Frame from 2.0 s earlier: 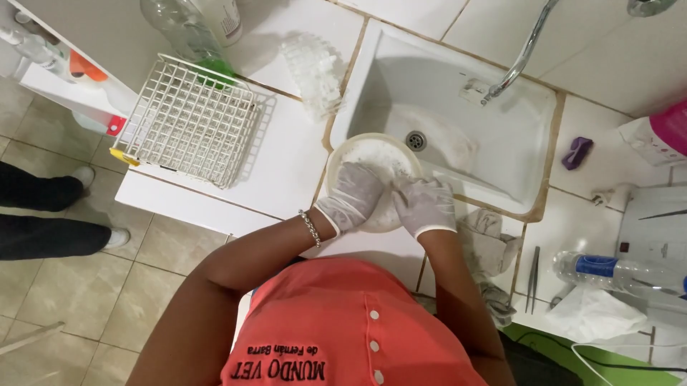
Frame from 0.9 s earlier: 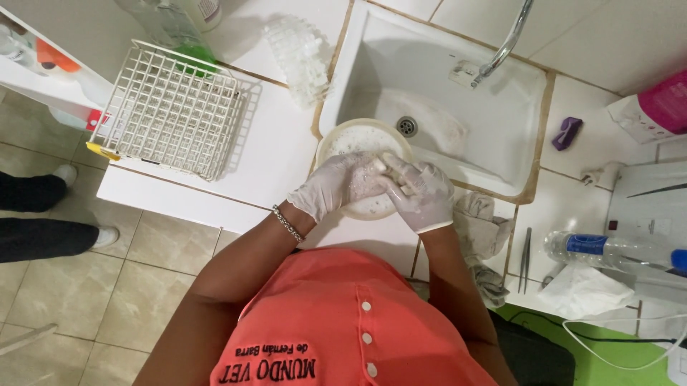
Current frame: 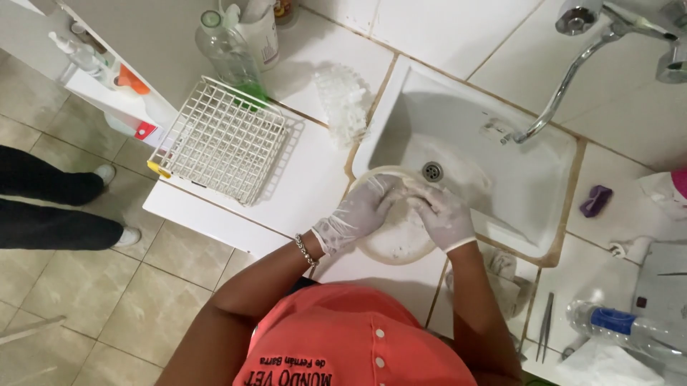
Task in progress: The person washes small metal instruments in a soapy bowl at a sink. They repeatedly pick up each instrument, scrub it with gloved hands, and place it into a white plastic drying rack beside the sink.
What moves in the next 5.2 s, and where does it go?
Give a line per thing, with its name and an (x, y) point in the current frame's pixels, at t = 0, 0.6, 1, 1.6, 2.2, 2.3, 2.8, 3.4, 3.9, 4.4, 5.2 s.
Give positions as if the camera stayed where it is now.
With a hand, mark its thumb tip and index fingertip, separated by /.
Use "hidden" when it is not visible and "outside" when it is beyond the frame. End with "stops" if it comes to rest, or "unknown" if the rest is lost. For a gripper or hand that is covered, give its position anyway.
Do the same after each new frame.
thin wire tube brush: hidden hidden hidden hidden hidden hidden hidden (454, 241) (464, 249) (449, 245) (441, 232)
small clear test tube: (399, 188) (356, 95) hidden hidden hidden hidden hidden hidden hidden hidden hidden
left hand: (401, 199)/(403, 184) (301, 104)/(297, 94) (321, 110)/(309, 96) (332, 112)/(309, 96) (385, 209)/(385, 202) (390, 214)/(383, 222) (385, 222)/(388, 212) (400, 228)/(407, 212) (408, 225)/(412, 220) (409, 238)/(417, 226) (417, 239)/(425, 229)
right hand: (407, 199)/(408, 184) (357, 99)/(353, 94) (372, 94)/(367, 85) (362, 93)/(370, 89) (411, 244)/(416, 239) (417, 249)/(420, 253) (426, 259)/(425, 263) (476, 257)/(474, 252) (503, 255)/(504, 238) (476, 243)/(474, 227) (450, 227)/(455, 217)

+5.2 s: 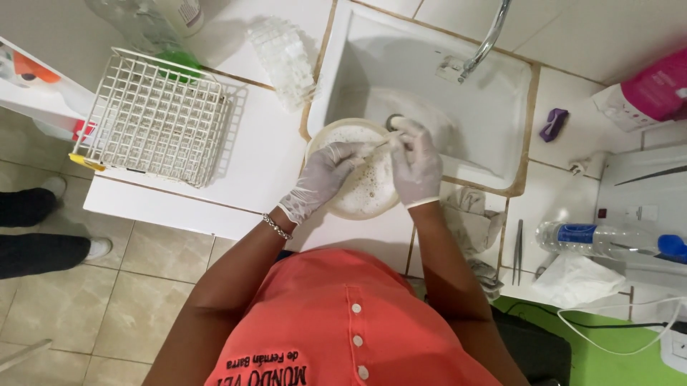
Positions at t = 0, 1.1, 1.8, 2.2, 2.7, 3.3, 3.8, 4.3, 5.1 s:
thin wire tube brush: (384, 144) (380, 147) (378, 155) (370, 173) (377, 166) hidden hidden hidden hidden
small clear test tube: (362, 153) (358, 167) (353, 163) (351, 144) (361, 158) (367, 157) (376, 162) (375, 151) hidden
left hand: (367, 159)/(374, 148) (364, 163)/(372, 155) (357, 148)/(364, 146) (359, 157)/(362, 144) (360, 167)/(367, 149) (362, 165)/(373, 157) (370, 174)/(376, 165) (369, 167)/(372, 163) (346, 151)/(343, 145)
right hand: (391, 135)/(396, 125) (395, 126)/(400, 108) (383, 168)/(414, 147) (385, 180)/(391, 180) (360, 164)/(363, 153) (369, 146)/(366, 135) (374, 144)/(377, 132) (365, 159)/(367, 153) (365, 177)/(374, 182)

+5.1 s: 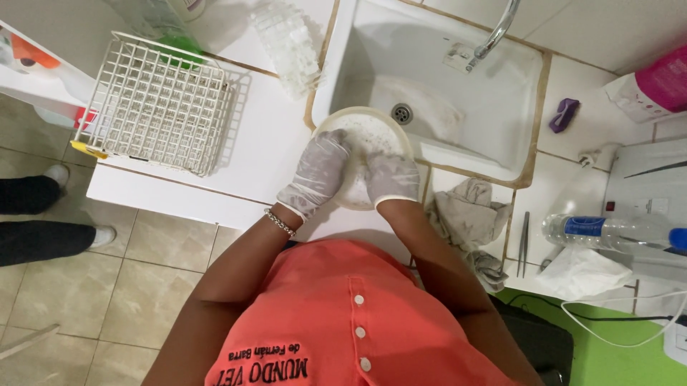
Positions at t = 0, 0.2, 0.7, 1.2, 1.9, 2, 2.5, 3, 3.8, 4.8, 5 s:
small clear test tube: hidden hidden hidden (381, 144) (399, 139) (400, 139) (389, 143) hidden hidden hidden hidden
left hand: (348, 139)/(346, 133) (349, 139)/(347, 133) (349, 139)/(346, 133) (344, 147)/(349, 139) (345, 150)/(349, 141) (347, 151)/(349, 142) (360, 157)/(362, 149) (298, 75)/(295, 71) (352, 137)/(347, 139) (341, 148)/(338, 150) (350, 154)/(346, 158)
right hand: (368, 166)/(376, 172) (389, 154)/(392, 159) (383, 147)/(380, 151) (380, 151)/(379, 141) (390, 148)/(391, 135) (392, 147)/(391, 133) (384, 149)/(391, 138) (391, 160)/(389, 144) (385, 170)/(389, 175) (366, 174)/(377, 158) (371, 171)/(385, 157)

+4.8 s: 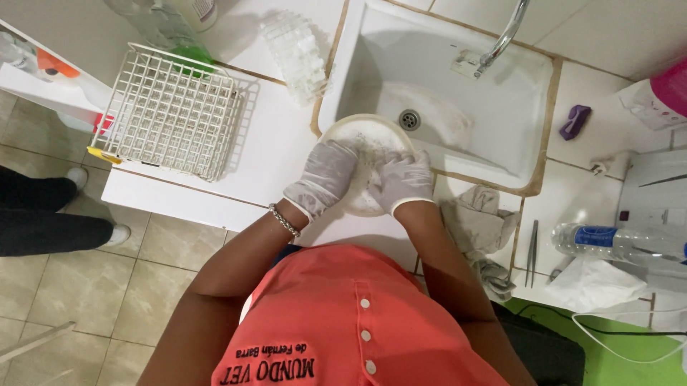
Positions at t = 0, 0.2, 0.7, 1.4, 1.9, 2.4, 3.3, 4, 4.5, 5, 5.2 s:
thin wire tube brush: hidden hidden hidden hidden hidden hidden hidden (367, 184) (401, 150) (467, 118) (449, 123)
small clear test tube: hidden hidden hidden hidden hidden hidden hidden hidden (369, 158) (382, 151) (382, 151)
left hand: (346, 157)/(343, 159) (355, 163)/(351, 167) (351, 170)/(349, 176) (348, 176)/(347, 181) (351, 185)/(351, 179) (358, 174)/(348, 181) (363, 190)/(356, 182) (362, 181)/(359, 172) (386, 182)/(383, 146) (385, 163)/(388, 155) (384, 165)/(386, 158)
right hand: (371, 183)/(382, 167) (377, 180)/(390, 166) (333, 151)/(352, 137) (337, 150)/(359, 144) (363, 158)/(374, 156) (331, 148)/(347, 138) (385, 189)/(396, 180) (393, 181)/(398, 174) (376, 160)/(384, 150) (432, 122)/(427, 116) (414, 132)/(415, 123)

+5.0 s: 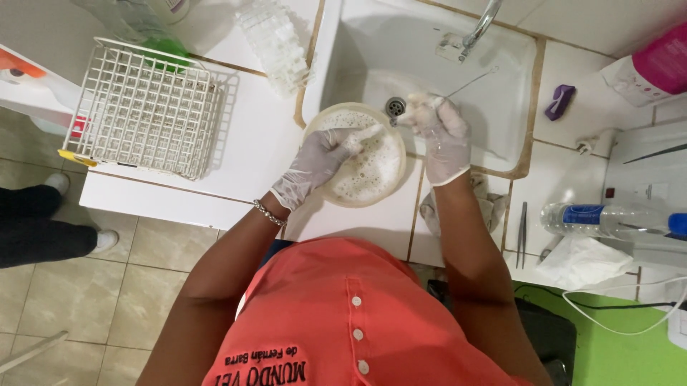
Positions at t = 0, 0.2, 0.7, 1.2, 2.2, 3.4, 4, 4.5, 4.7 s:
thin wire tube brush: (449, 95) (430, 102) (407, 104) (398, 119) (415, 113) (404, 137) (406, 145) (443, 140) (435, 139)
small clear test tube: (365, 134) (365, 135) (360, 143) (364, 143) (364, 145) (374, 153) (382, 157) stops
left hand: (368, 146)/(371, 138) (368, 149)/(370, 141) (365, 148)/(374, 137) (362, 148)/(372, 141) (359, 151)/(371, 144) (369, 158)/(379, 158) (363, 166)/(383, 157) (371, 167)/(383, 160) (378, 162)/(389, 160)
right hand: (413, 101)/(408, 96) (396, 113)/(396, 104) (391, 103)/(392, 87) (397, 102)/(395, 103) (436, 83)/(435, 81) (407, 130)/(399, 131) (424, 131)/(415, 135) (476, 123)/(466, 128) (458, 126)/(456, 121)

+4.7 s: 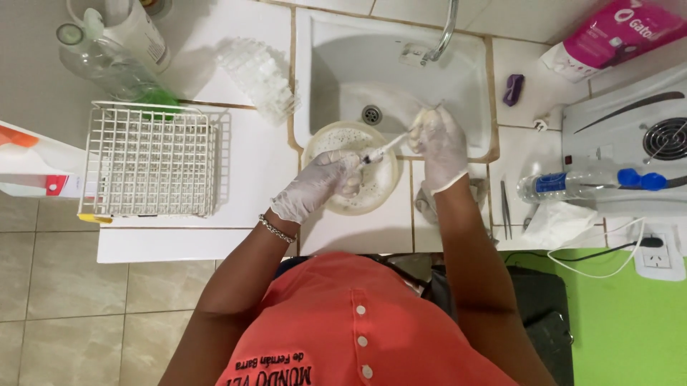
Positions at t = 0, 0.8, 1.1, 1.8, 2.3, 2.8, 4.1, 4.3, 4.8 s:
thin wire tube brush: (406, 134) (381, 155) (377, 156) hidden hidden hidden hidden hidden hidden
small clear test tube: (363, 162) (338, 149) (336, 154) (352, 160) (358, 168) (355, 168) (355, 157) (347, 156) (352, 151)
left hand: (357, 164)/(367, 160) (330, 163)/(337, 155) (334, 159)/(340, 149) (356, 166)/(363, 164) (361, 169)/(362, 165) (357, 168)/(357, 165) (347, 169)/(352, 153) (340, 167)/(348, 161) (342, 166)/(349, 146)
right hand: (424, 118)/(421, 115) (379, 150)/(394, 148) (334, 187)/(350, 180) (373, 151)/(377, 151) (370, 155)/(369, 152) (361, 155)/(363, 148) (372, 140)/(375, 136) (353, 167)/(364, 161) (360, 149)/(366, 147)

